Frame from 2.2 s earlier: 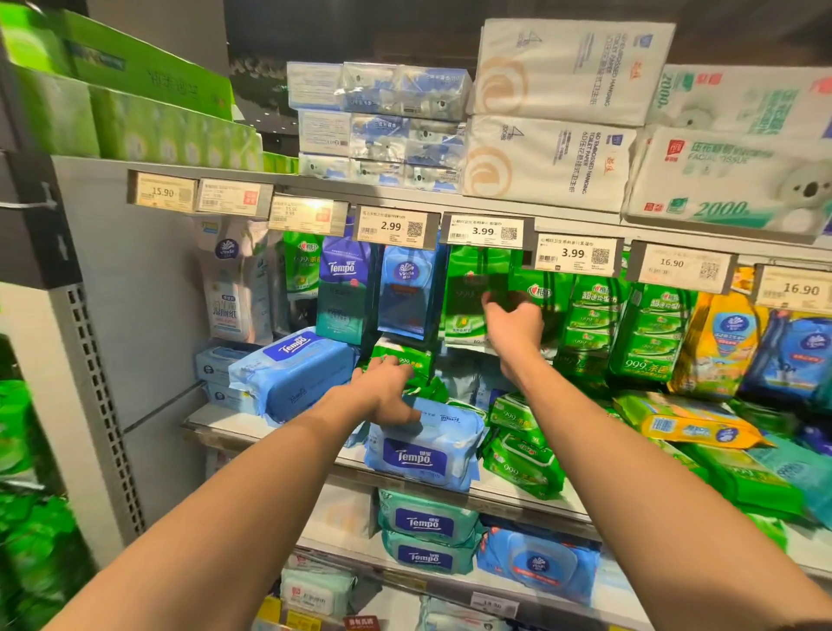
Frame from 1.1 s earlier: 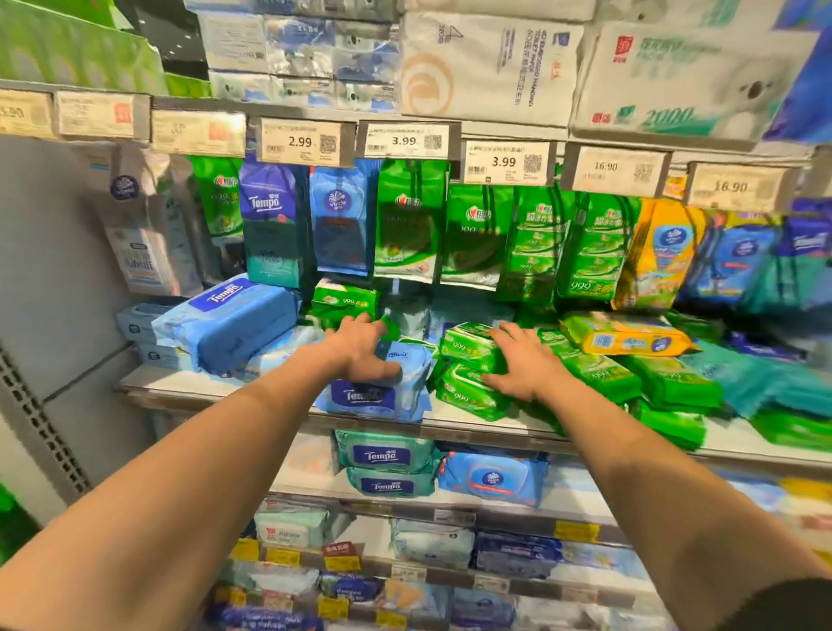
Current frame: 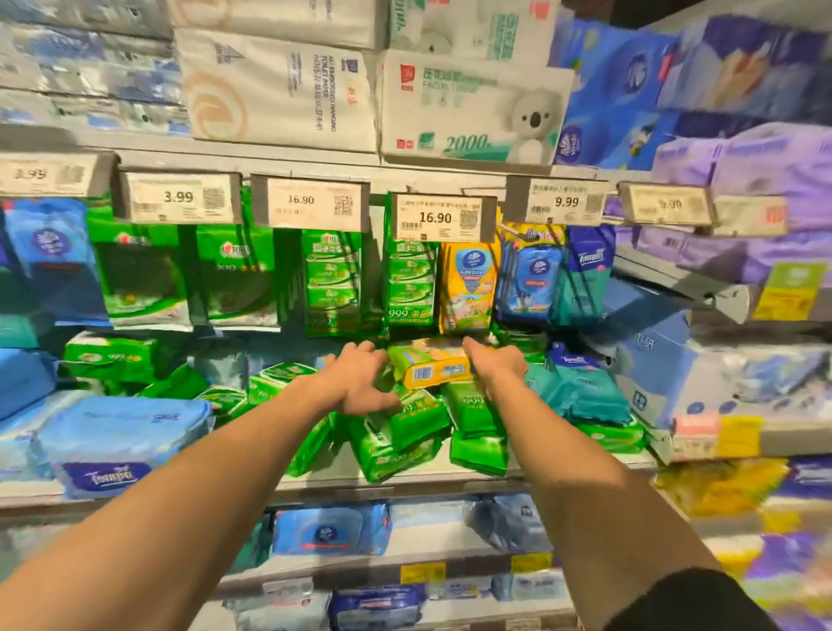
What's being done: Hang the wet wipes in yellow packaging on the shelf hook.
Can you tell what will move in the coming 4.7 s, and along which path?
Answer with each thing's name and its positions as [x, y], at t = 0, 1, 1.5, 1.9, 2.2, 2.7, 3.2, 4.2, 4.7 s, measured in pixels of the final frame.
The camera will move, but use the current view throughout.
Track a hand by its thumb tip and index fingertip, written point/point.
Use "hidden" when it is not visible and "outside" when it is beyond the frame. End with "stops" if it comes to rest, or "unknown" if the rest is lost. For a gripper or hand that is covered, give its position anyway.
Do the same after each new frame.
yellow wet wipes pack: [435, 363] [498, 371] [497, 347] [509, 325] [513, 323] [525, 326] [514, 320] [541, 326] [512, 319]
left hand: [398, 399]/[386, 360] [446, 394]/[423, 350] [444, 396]/[419, 356] [419, 371]/[404, 331] [431, 367]/[418, 328] [430, 367]/[417, 329] [429, 368]/[414, 331] [426, 368]/[414, 330] [420, 371]/[406, 331]
right hand: [463, 339]/[491, 361] [504, 362]/[527, 342] [507, 348]/[515, 287] [514, 325]/[522, 268] [523, 328]/[531, 261] [539, 332]/[542, 261] [523, 327]/[528, 261] [556, 334]/[546, 260] [515, 321]/[525, 280]

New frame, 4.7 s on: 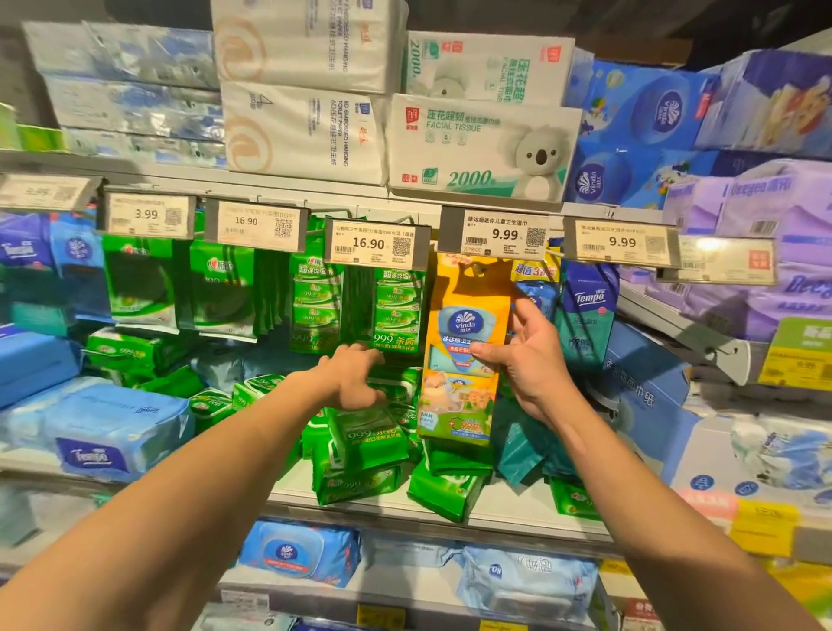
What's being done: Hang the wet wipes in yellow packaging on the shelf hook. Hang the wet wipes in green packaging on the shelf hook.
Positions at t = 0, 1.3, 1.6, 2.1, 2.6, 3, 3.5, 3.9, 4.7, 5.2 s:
yellow wet wipes pack: [465, 351] [458, 306] stops
green 999 wet wipes multipack: [459, 454] [459, 454] [453, 432] [434, 448] [430, 446] [446, 413] [420, 403] [386, 404] [330, 361] [318, 361]
green 999 wet wipes multipack: [365, 433] [365, 433] [365, 433] [365, 433] [365, 433] [371, 427] [337, 400] [242, 348] [262, 330] [304, 307]
left hand: [384, 396]/[382, 355] [380, 403]/[378, 365] [404, 411]/[402, 373] [361, 417]/[357, 379] [382, 400]/[327, 390] [396, 419]/[344, 419] [350, 428]/[344, 399] [267, 381]/[278, 329] [288, 348]/[285, 323] [305, 327]/[298, 289]
right hand: [470, 354]/[483, 312] [481, 331]/[497, 330] [435, 400]/[472, 412] [410, 450]/[458, 424] [428, 470]/[449, 439] [447, 445]/[469, 408] [427, 428]/[449, 394] [408, 408]/[430, 378] [380, 386]/[404, 354] [379, 394]/[406, 356]

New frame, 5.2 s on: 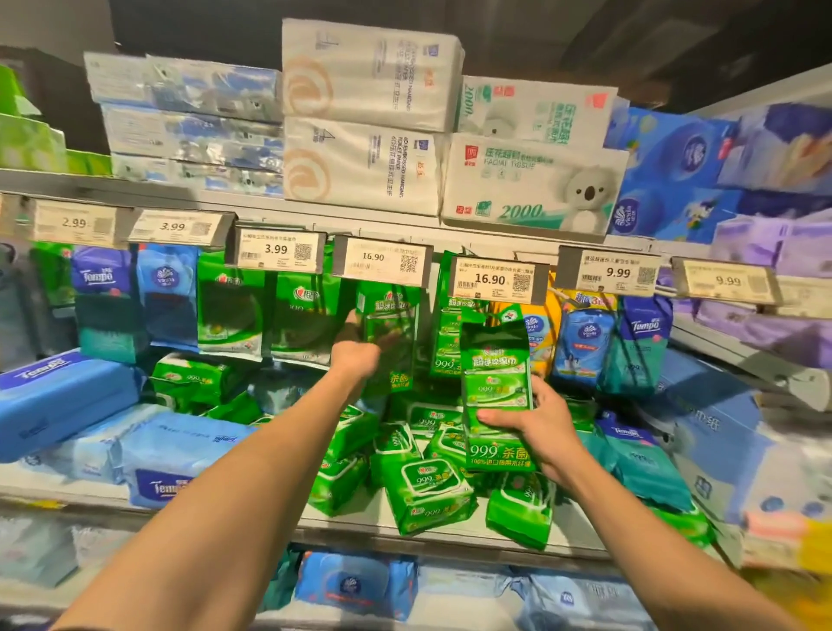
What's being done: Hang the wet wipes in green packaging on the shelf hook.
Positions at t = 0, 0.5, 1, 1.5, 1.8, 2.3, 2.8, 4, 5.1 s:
green 999 wet wipes multipack: [497, 396] [498, 399] [491, 385] [469, 378] [475, 366] [474, 369] [474, 365] [474, 373] [478, 372]
left hand: [378, 354]/[366, 316] [378, 349]/[373, 286] [419, 392]/[393, 351] [372, 416]/[353, 418] [381, 427]/[364, 433] [379, 423]/[363, 428] [408, 423]/[393, 425] [402, 419]/[387, 422] [405, 416]/[388, 420]
right hand: [477, 422]/[492, 383] [479, 432]/[495, 392] [474, 412]/[487, 376] [452, 404]/[468, 360] [456, 393]/[475, 350] [453, 395]/[478, 355] [455, 390]/[479, 350] [455, 393]/[476, 350] [467, 378]/[478, 348]

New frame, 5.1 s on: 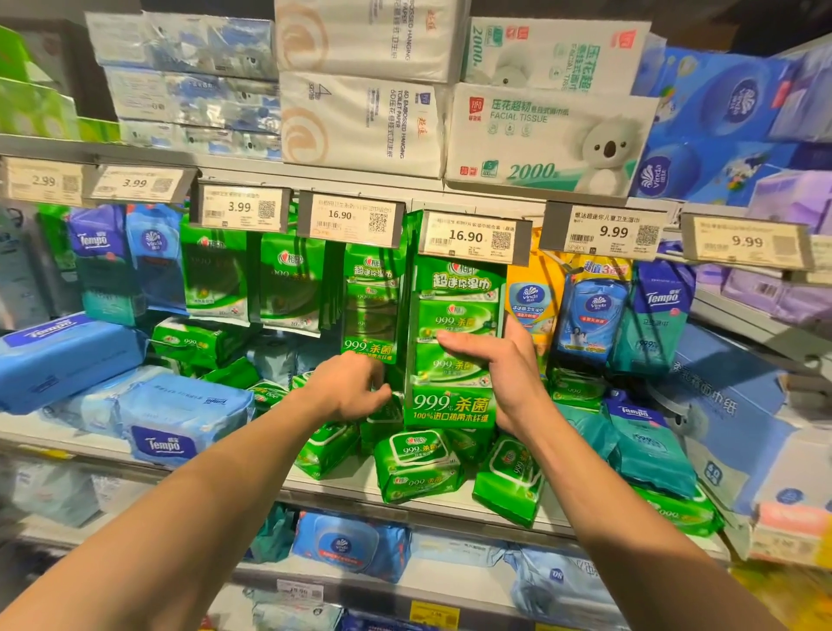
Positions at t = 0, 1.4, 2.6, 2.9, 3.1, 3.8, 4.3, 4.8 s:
green 999 wet wipes multipack: [454, 341] [459, 369] [455, 352] [463, 344] [466, 341] [451, 301] [460, 306] [460, 306]
left hand: [393, 386]/[375, 390] [383, 403]/[368, 405] [377, 398]/[366, 371] [385, 400]/[374, 375] [386, 396]/[375, 373] [370, 392]/[356, 376] [447, 418]/[431, 396] [570, 460]/[544, 435]
right hand: [440, 347]/[455, 315] [443, 380]/[453, 347] [437, 362]/[472, 340] [444, 354]/[483, 321] [445, 340]/[471, 325] [440, 290]/[484, 294] [466, 433]/[481, 439] [612, 461]/[631, 436]

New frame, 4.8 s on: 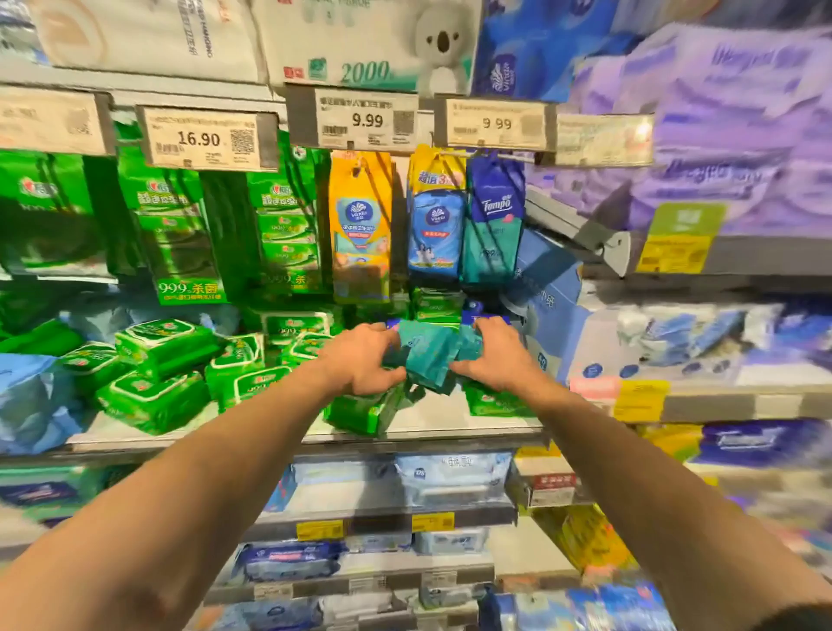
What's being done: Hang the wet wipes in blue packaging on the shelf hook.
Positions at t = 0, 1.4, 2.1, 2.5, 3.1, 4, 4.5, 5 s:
teal and blue Tempo wipes pack: [491, 343] [538, 292] [564, 283] [550, 265] [549, 275] [537, 268] [500, 234] [497, 228]
teal and blue Tempo wipes pack: [429, 351] [494, 338] [497, 364] [446, 343] [418, 331] [428, 323] [427, 308] [439, 297]
left hand: [405, 372]/[393, 353] [509, 345]/[474, 336] [507, 376]/[492, 362] [453, 368]/[441, 357] [425, 354]/[415, 340] [438, 346]/[415, 326] [435, 337]/[403, 309] [447, 332]/[414, 303]
right hand: [451, 367]/[472, 341] [543, 316]/[546, 299] [573, 320]/[573, 297] [557, 303]/[557, 271] [550, 317]/[554, 287] [532, 299]/[542, 273] [501, 255]/[512, 249] [497, 260]/[507, 275]

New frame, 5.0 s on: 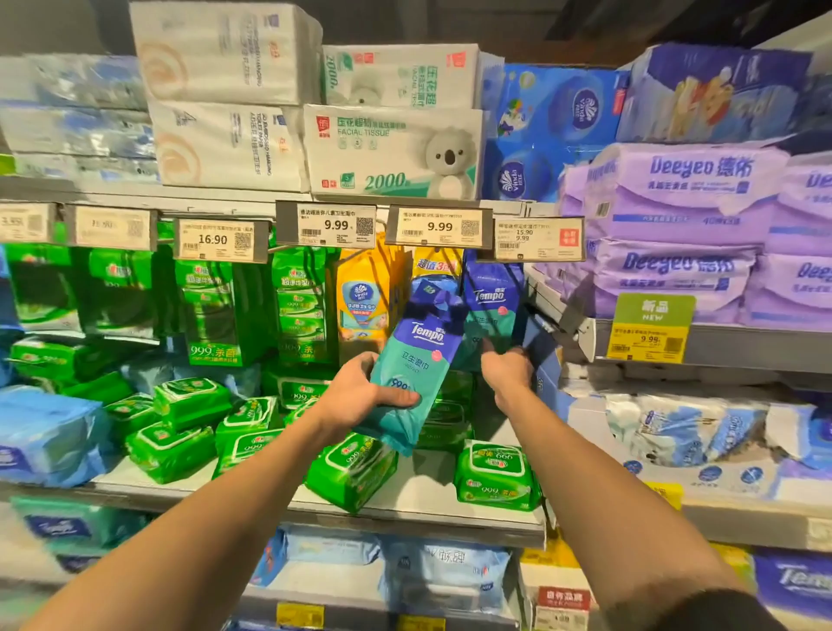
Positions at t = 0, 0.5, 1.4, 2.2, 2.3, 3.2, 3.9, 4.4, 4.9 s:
teal and blue Tempo wipes pack: [413, 371] [443, 366] [505, 351] [502, 344] stops
left hand: [418, 405]/[395, 376] [453, 406]/[424, 376] [512, 409]/[489, 358] [513, 389]/[486, 350] [514, 395]/[490, 351] [501, 395]/[476, 348] [507, 401]/[481, 353] [516, 391]/[481, 352] [512, 395]/[480, 362]
right hand: [489, 340]/[504, 355] [490, 348]/[474, 362] [522, 419]/[502, 435] [524, 412]/[513, 423] [520, 407]/[506, 419] [519, 396]/[504, 409] [540, 424]/[529, 435] [448, 531]/[462, 495] [494, 422]/[528, 354]

